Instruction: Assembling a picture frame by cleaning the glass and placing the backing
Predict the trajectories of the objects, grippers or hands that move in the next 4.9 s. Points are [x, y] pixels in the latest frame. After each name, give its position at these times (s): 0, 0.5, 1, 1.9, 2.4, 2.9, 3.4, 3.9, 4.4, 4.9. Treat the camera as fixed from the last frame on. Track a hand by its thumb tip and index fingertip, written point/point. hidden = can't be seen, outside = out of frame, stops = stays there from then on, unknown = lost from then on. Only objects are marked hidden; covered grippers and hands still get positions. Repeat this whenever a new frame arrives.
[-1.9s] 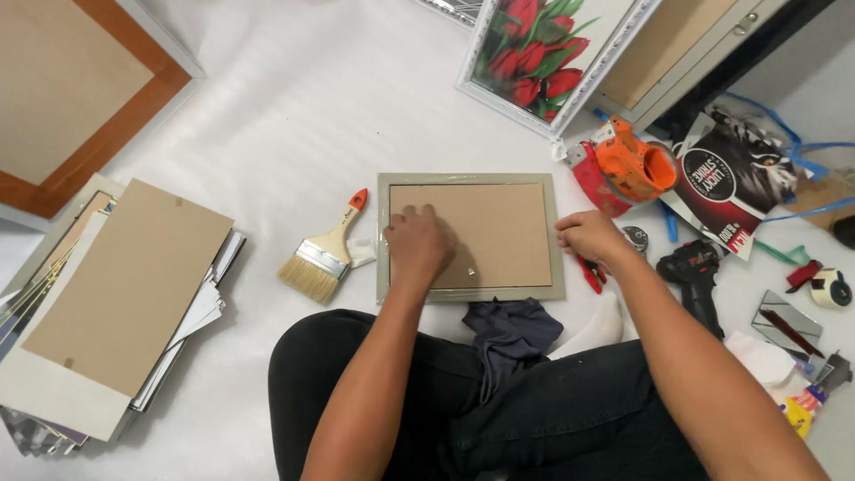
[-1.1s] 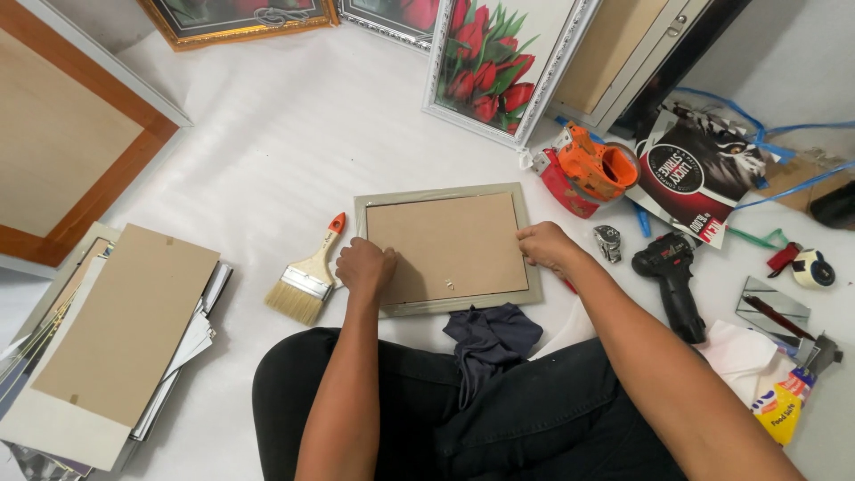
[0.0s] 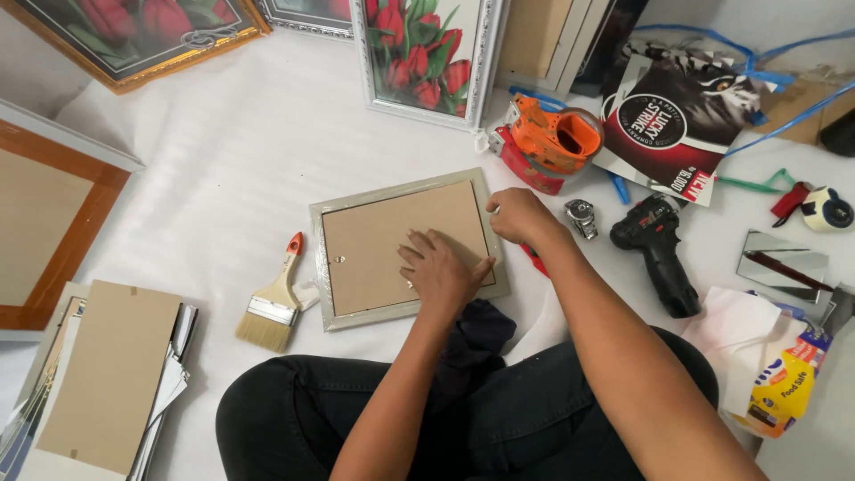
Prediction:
left hand: [492, 263]/[427, 233] [491, 255]/[427, 225] [496, 248]/[434, 222] [492, 250]/[434, 222] [491, 256]/[436, 223] [491, 261]/[437, 204] [492, 255]/[442, 192] [485, 244]/[439, 194] [420, 242]/[392, 202] [359, 312]/[304, 270]
right hand: [499, 220]/[490, 214] [501, 221]/[499, 223] [483, 230]/[499, 239] [477, 221]/[495, 225] [485, 224]/[489, 212] [480, 227]/[474, 195] [484, 228]/[474, 199] [477, 228]/[468, 194] [478, 236]/[478, 209] [478, 291]/[487, 215]

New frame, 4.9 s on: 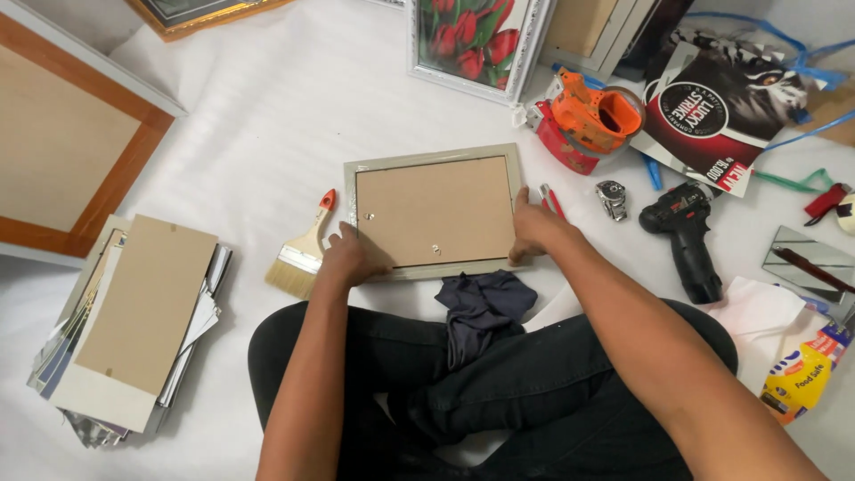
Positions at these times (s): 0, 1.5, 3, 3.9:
left hand: [392, 271]/[344, 225] [386, 241]/[361, 222] [391, 235]/[370, 225] [364, 225]/[342, 213]
right hand: [512, 263]/[527, 191] [522, 233]/[516, 200] [518, 223]/[519, 191] [461, 325]/[455, 298]

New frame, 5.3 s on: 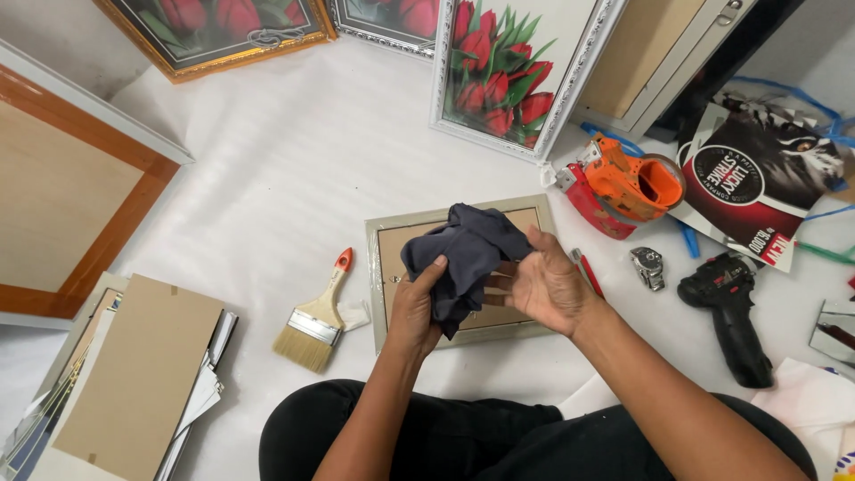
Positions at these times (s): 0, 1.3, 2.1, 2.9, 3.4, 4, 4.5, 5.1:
dark blue-grey cloth: [462, 257] [508, 276] [500, 270] [500, 278] [522, 268] [473, 275] [486, 280] [497, 262]
left hand: [442, 260]/[446, 260] [460, 257]/[502, 277] [465, 258]/[433, 254] [477, 262]/[480, 253] [495, 292]/[497, 300] [461, 260]/[468, 267] [462, 254]/[465, 263] [384, 288]/[363, 265]
right hand: [523, 219]/[481, 234] [525, 239]/[522, 226] [514, 254]/[504, 241] [502, 267]/[497, 250] [524, 237]/[533, 214] [476, 292]/[471, 271] [488, 272]/[491, 255] [508, 282]/[507, 259]

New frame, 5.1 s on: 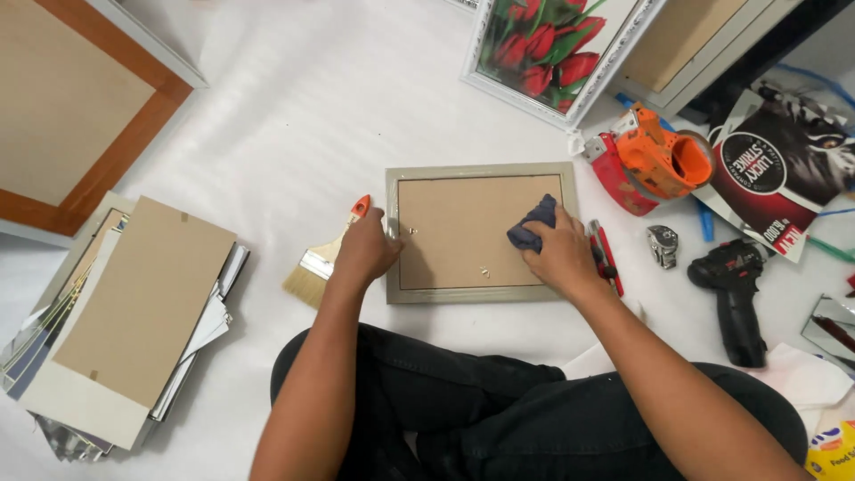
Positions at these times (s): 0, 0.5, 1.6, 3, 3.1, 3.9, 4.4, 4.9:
grey picture frame with brown backing: [484, 232] [480, 238] [479, 237] [500, 178] [485, 200] [477, 235] [470, 241] [464, 245]
dark blue-grey cloth: [533, 224] [506, 236] [667, 282] [667, 282] [667, 282] [667, 282] [699, 273] [746, 207]
left hand: [400, 244]/[380, 219] [410, 242]/[386, 225] [400, 251]/[383, 259] [315, 168]/[374, 163] [331, 162]/[357, 188] [391, 239]/[373, 256] [393, 241]/[370, 261] [391, 244]/[367, 270]
right hand: [526, 251]/[526, 229] [519, 258]/[510, 236] [561, 243]/[577, 235] [660, 151]/[602, 170] [611, 179]/[604, 195] [559, 269]/[569, 261] [568, 270]/[583, 251] [566, 254]/[560, 243]

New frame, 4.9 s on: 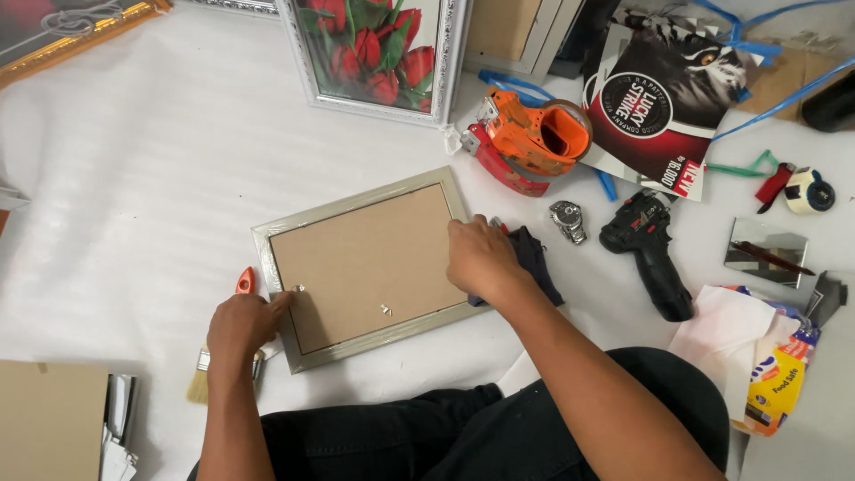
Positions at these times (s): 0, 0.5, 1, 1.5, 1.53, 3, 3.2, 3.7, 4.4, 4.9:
dark blue-grey cloth: [529, 265] [517, 281] [406, 273] [434, 183] [435, 182] [492, 311] [495, 332] [383, 335] [298, 348] [284, 318]
left hand: [286, 300]/[273, 333] [289, 304]/[276, 342] [407, 307]/[400, 247] [424, 213]/[424, 168] [430, 213]/[425, 169] [485, 310]/[472, 298] [490, 342]/[477, 329] [367, 346]/[359, 345] [279, 328]/[269, 325] [256, 309]/[249, 301]
right hand: [462, 257]/[458, 242] [497, 244]/[498, 233] [426, 262]/[417, 238] [458, 280]/[461, 280] [459, 280]/[462, 280] [485, 214]/[465, 205] [470, 225]/[451, 213] [458, 275]/[453, 262] [457, 274]/[460, 272] [447, 274]/[450, 269]

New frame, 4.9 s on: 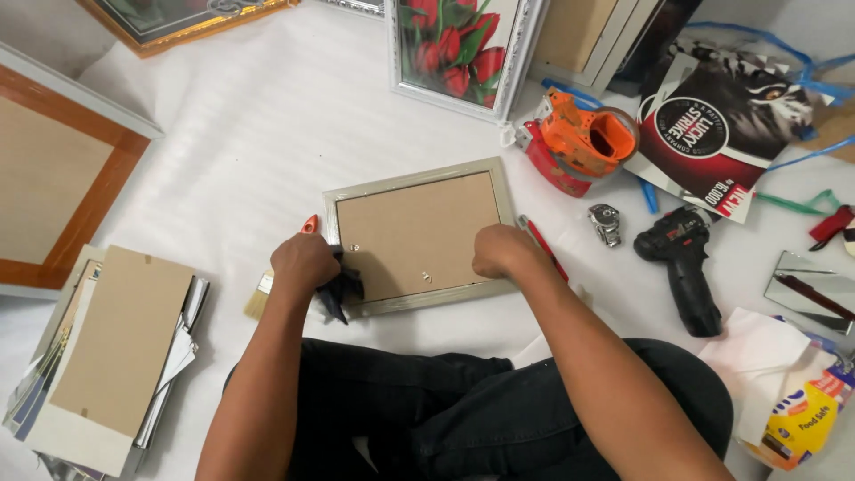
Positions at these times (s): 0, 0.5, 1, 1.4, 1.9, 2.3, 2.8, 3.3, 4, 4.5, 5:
dark blue-grey cloth: [339, 286] [384, 153] stops
red utility knife: [544, 247] [555, 262] [567, 277] [448, 226] [420, 229] [410, 223] [446, 228] [495, 203] [495, 223] [509, 258] [519, 286]
left hand: [322, 263]/[317, 257] [437, 202]/[428, 190] [566, 269]/[548, 274] [462, 227]/[456, 248] [399, 223]/[406, 210] [405, 223]/[410, 217] [427, 230]/[440, 226] [465, 291]/[457, 238] stops
right hand: [487, 262]/[492, 262] [501, 240]/[503, 243] [549, 201]/[547, 216] [465, 252]/[448, 234] [440, 232]/[432, 227] [419, 236]/[435, 209] [450, 230]/[452, 208] [500, 218]/[498, 190] [508, 233]/[504, 227] [515, 256]/[513, 259] [527, 274]/[526, 288]

